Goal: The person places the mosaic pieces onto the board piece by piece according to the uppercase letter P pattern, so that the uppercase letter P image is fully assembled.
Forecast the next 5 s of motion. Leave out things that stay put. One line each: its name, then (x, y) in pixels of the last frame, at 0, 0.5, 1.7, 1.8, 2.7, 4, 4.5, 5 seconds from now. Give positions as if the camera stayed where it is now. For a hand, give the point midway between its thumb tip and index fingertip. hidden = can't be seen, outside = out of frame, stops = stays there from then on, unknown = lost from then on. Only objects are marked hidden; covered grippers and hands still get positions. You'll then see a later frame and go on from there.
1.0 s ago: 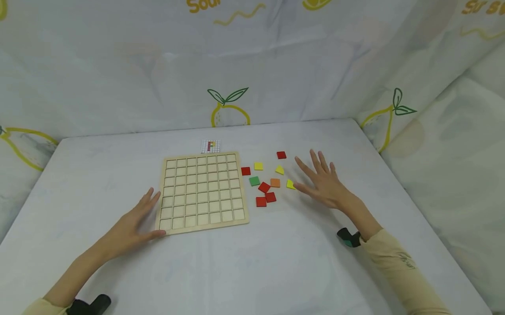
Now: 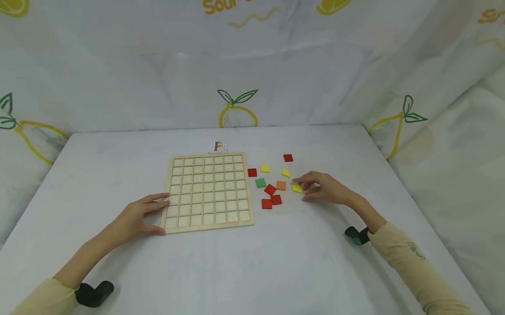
yellow tile with clipped corner: (297, 188) (297, 188) (297, 185) (298, 185) (295, 177) (258, 163) (241, 162) (228, 165)
right hand: (304, 190) (302, 190) (303, 188) (305, 186) (301, 177) (264, 164) (246, 164) (232, 166)

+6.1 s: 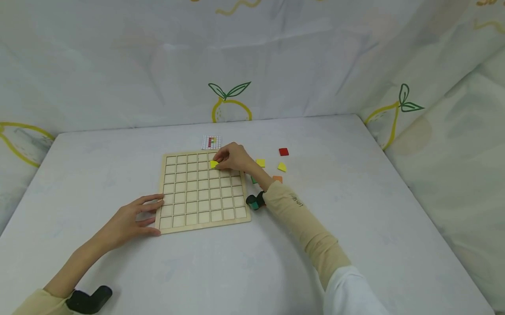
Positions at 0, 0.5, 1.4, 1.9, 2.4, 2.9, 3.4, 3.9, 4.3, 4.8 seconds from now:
orange square tile: (278, 179) (278, 179) (278, 179) (278, 179) (278, 179) (278, 179) (279, 180) (280, 174) (282, 171) (275, 167)
right hand: (220, 164) (219, 165) (247, 155) (264, 162) (282, 174) (287, 181) (287, 182) (290, 173) (291, 171) (284, 167)

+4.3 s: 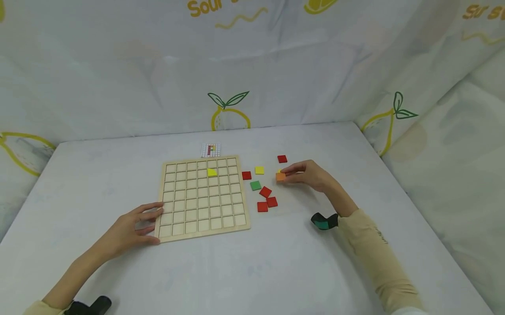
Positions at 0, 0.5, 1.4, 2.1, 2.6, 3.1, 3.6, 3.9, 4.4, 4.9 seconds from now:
orange square tile: (281, 177) (274, 174) (254, 166) (237, 167) (224, 168) (212, 170) (207, 171) (204, 172) stops
right hand: (290, 177) (282, 173) (263, 165) (245, 167) (232, 167) (219, 169) (213, 171) stops

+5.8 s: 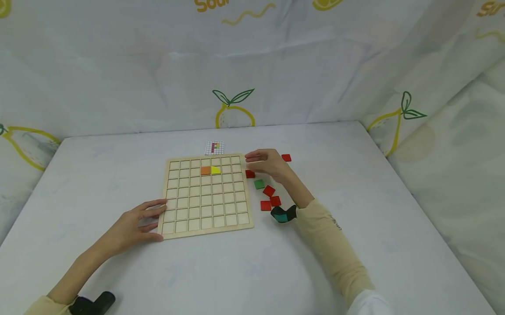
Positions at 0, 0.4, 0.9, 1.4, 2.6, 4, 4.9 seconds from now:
red square tile: (286, 157) (286, 157) (286, 157) (286, 157) (284, 157) (255, 159) (236, 161)
right hand: (252, 161) (272, 163) (295, 158) (296, 155) (293, 157) (263, 159) (243, 160)

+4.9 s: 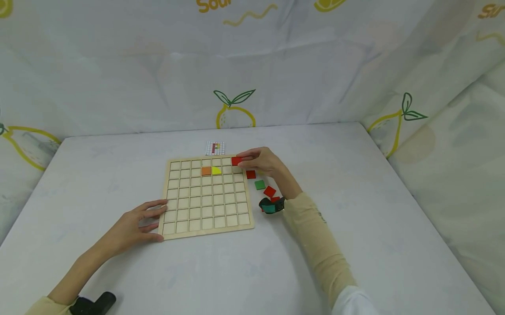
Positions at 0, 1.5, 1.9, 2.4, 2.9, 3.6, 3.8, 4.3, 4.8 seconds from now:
red square tile: (237, 161) (203, 168) (201, 170) (198, 171) stops
right hand: (244, 160) (210, 167) (207, 169) (204, 170) (203, 170) (215, 165) (227, 167) (258, 173) (277, 189)

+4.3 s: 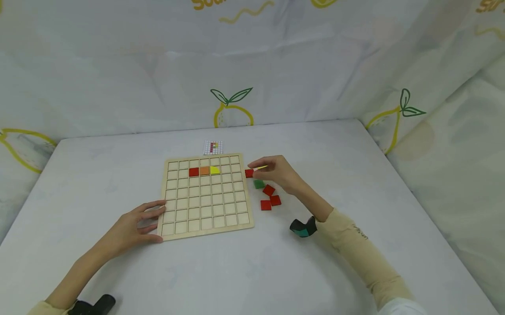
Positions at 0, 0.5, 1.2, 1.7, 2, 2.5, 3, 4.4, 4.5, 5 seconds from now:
red square tile: (275, 200) (275, 200) (276, 214) (279, 223) (280, 224) (282, 218) (281, 207) (243, 190) (239, 189) (221, 182)
right hand: (257, 172) (276, 188) (274, 205) (284, 217) (287, 226) (288, 219) (288, 207) (250, 191) (246, 189) (227, 182)

